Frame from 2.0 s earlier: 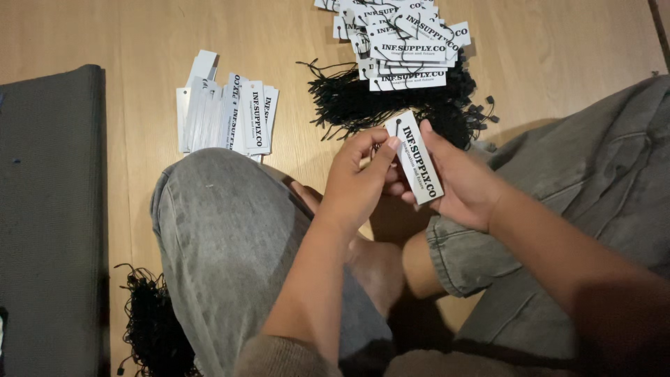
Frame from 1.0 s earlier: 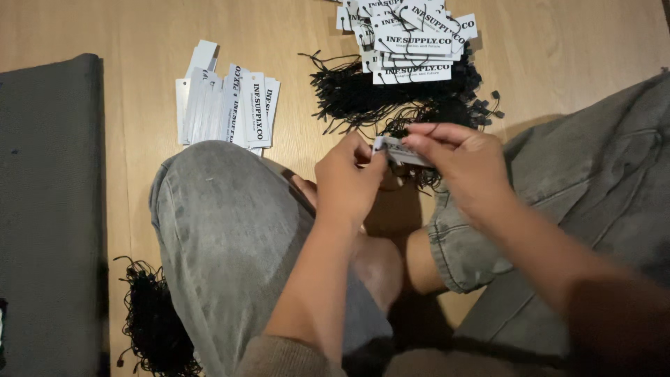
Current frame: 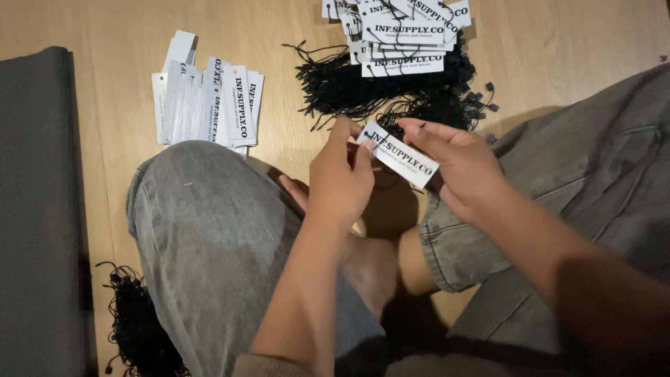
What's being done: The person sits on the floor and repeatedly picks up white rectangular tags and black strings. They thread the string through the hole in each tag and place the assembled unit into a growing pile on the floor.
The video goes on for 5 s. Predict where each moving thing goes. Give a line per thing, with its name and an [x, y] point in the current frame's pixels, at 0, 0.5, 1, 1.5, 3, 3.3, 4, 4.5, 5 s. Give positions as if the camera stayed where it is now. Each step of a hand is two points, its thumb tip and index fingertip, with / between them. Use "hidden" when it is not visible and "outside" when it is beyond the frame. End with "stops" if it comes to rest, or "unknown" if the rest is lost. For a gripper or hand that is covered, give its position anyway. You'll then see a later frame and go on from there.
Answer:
white printed tag: [398, 154] [377, 144] [381, 130] [403, 118] [413, 30] stops
white printed tag: [238, 103] [238, 103] [238, 103] [238, 103] [238, 103] [230, 99] [241, 133] [250, 126] [290, 143]
black string: [377, 141] [370, 144] [366, 135] [388, 125] [402, 34] stops
black string: hidden hidden hidden hidden hidden hidden [307, 106] [343, 127] [359, 140]
left hand: [367, 145]/[366, 139] [356, 145]/[354, 145] [350, 144]/[354, 145] [377, 145]/[372, 147] [276, 92]/[239, 71] [264, 94]/[246, 86] [276, 97]/[275, 100] [283, 105]/[293, 101] [326, 104]/[320, 96]
right hand: [407, 131]/[401, 126] [374, 173]/[365, 163] [376, 165]/[363, 155] [407, 137]/[405, 121] [358, 178]/[349, 154] [323, 128]/[307, 113] [309, 102]/[309, 98] [333, 95]/[337, 96] [338, 107]/[333, 106]

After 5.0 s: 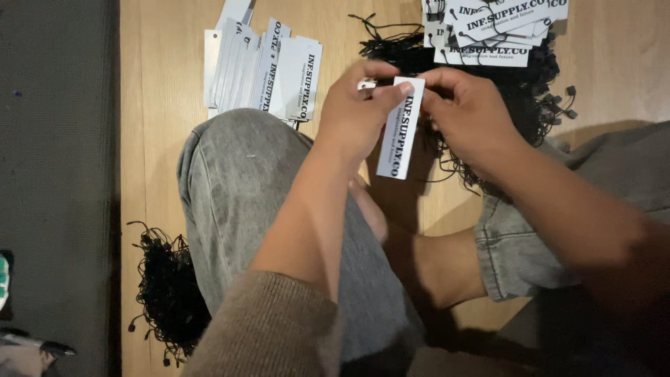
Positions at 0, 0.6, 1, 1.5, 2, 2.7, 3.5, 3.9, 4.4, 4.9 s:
white printed tag: [400, 128] [408, 94] [457, 97] [449, 110] [446, 126] [451, 116] [472, 80] [513, 3] [497, 4] [484, 10]
white printed tag: [300, 79] [300, 79] [300, 79] [300, 79] [300, 79] [300, 79] [300, 79] [300, 79] [300, 79] [311, 56]
blank white tag: hidden hidden [368, 90] [368, 90] [368, 90] [368, 90] [368, 90] [368, 90] [368, 90] [364, 103]
black string: [429, 131] [410, 101] [445, 59] [426, 77] [428, 98] [427, 99] [450, 82] [489, 10] [474, 6] [463, 10]
left hand: [408, 87]/[398, 77] [399, 73]/[406, 74] [343, 73]/[351, 59] [426, 70]/[441, 81] [426, 92]/[434, 100] [422, 96]/[411, 92] [429, 83]/[417, 93] [461, 9]/[446, 16] [444, 8]/[423, 32] [320, 85]/[309, 59]
right hand: [414, 92]/[407, 90] [406, 106]/[404, 127] [462, 77]/[450, 84] [459, 81]/[410, 107] [453, 91]/[438, 85] [454, 107]/[450, 114] [487, 103]/[482, 105] [565, 12]/[548, 19] [511, 63]/[508, 58] [388, 121]/[372, 88]

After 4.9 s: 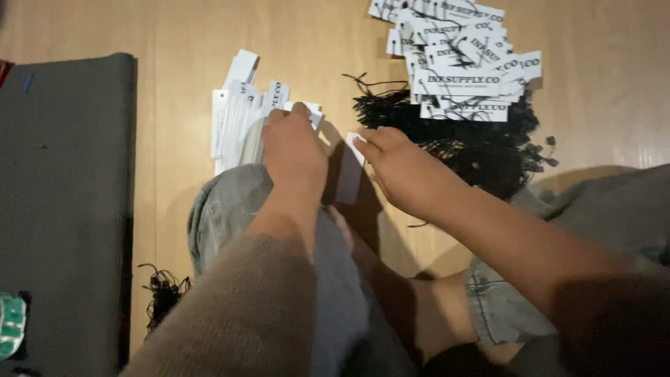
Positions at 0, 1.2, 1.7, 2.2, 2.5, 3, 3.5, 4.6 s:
white printed tag: [306, 115] [304, 111] [402, 180] [401, 189] [404, 194] [430, 188] [411, 190] [431, 186]
blank white tag: [351, 168] [349, 203] stops
black string: hidden [394, 148] [418, 161] [418, 166] [420, 170] [427, 161] [426, 161] [414, 178]
left hand: [314, 143]/[303, 120] [298, 115]/[286, 84] [398, 145]/[394, 134] [409, 155]/[404, 141] [404, 160]/[395, 148] [419, 166]/[416, 158] [413, 156]/[414, 153] [417, 153]/[408, 148]
right hand: [376, 175]/[361, 146] [403, 146]/[397, 141] [415, 159]/[406, 132] [409, 171]/[419, 137] [418, 164]/[432, 138] [432, 160]/[443, 139] [445, 150]/[443, 141] [429, 179]/[423, 171]

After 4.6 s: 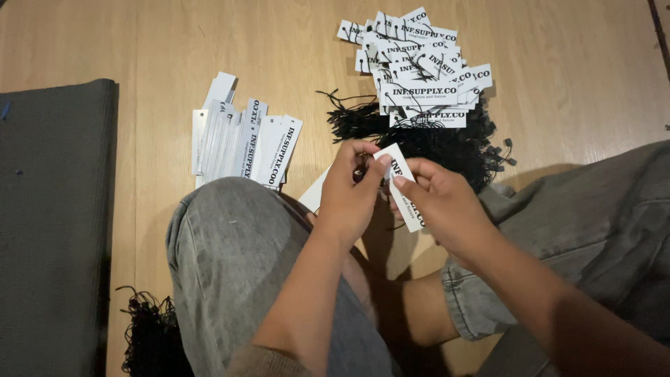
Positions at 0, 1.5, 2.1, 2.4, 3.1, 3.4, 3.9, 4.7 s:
white printed tag: [402, 187] [404, 195] [406, 205] [415, 195] [422, 211] [407, 184] [406, 192] [381, 159]
black string: [385, 180] [382, 183] [392, 184] [390, 177] [405, 188] [384, 177] [390, 180] [372, 158]
left hand: [385, 156]/[379, 153] [395, 160]/[394, 154] [404, 173]/[403, 164] [398, 164]/[396, 160] [412, 180]/[406, 172] [380, 175]/[374, 171] [377, 171]/[374, 169] [349, 161]/[347, 162]
right hand: [398, 179]/[393, 173] [409, 153]/[370, 195] [428, 155]/[417, 141] [419, 154]/[384, 207] [420, 162]/[404, 161] [449, 154]/[435, 148] [431, 159]/[421, 159] [405, 168]/[401, 161]

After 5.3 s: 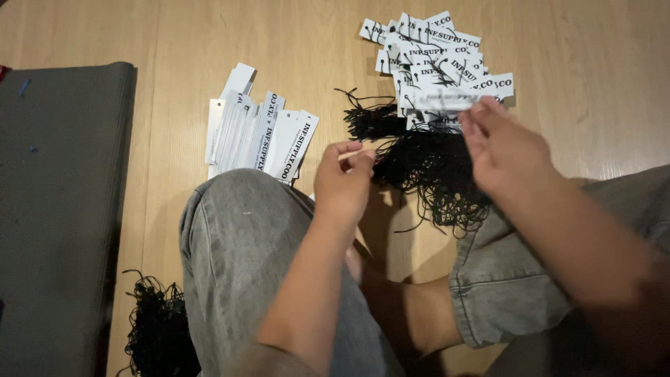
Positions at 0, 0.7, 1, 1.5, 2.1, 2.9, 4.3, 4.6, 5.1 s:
white printed tag: [297, 146] [305, 131] [306, 126] [328, 127] [398, 177] [390, 204] [443, 176] [427, 194] [421, 175]
black string: hidden hidden [382, 185] [400, 184] [415, 173] [413, 179] [438, 139] [413, 165] [401, 143]
left hand: [369, 154]/[363, 149] [302, 155]/[292, 136] [297, 143]/[293, 136] [321, 131]/[319, 93] [405, 155]/[400, 161] [398, 163]/[390, 160] [319, 151]/[318, 146] [412, 167]/[414, 173] [399, 153]/[410, 157]
right hand: [479, 108]/[471, 108] [385, 195]/[377, 172] [392, 195]/[392, 191] [404, 178]/[406, 168] [413, 174]/[411, 164] [415, 165]/[428, 159] [457, 152]/[453, 150] [427, 173]/[427, 145] [492, 150]/[479, 135]

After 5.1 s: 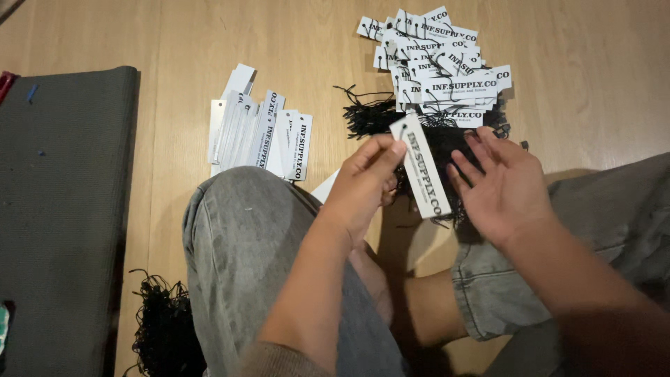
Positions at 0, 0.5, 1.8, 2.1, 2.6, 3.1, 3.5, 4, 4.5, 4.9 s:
white printed tag: [421, 167] [437, 214] [438, 178] [437, 177] [442, 191] [423, 194] [437, 212] [416, 233] [422, 227] [450, 203]
black string: [401, 137] [432, 182] [412, 153] [413, 150] [418, 171] [410, 163] [428, 177] [434, 201] [443, 194] [424, 171]
left hand: [399, 146]/[410, 151] [432, 186]/[428, 199] [414, 144]/[401, 177] [414, 160]/[414, 155] [417, 179]/[419, 172] [407, 163]/[410, 162] [431, 179]/[429, 167] [431, 205]/[437, 200] [440, 200]/[447, 193] [426, 176]/[424, 179]
right hand: [492, 143]/[480, 129] [465, 131]/[428, 135] [439, 160]/[427, 163] [440, 163]/[426, 165] [440, 176]/[435, 178] [425, 181]/[413, 170] [436, 178]/[413, 183] [440, 184]/[408, 180] [440, 188]/[427, 175] [479, 167]/[489, 151]

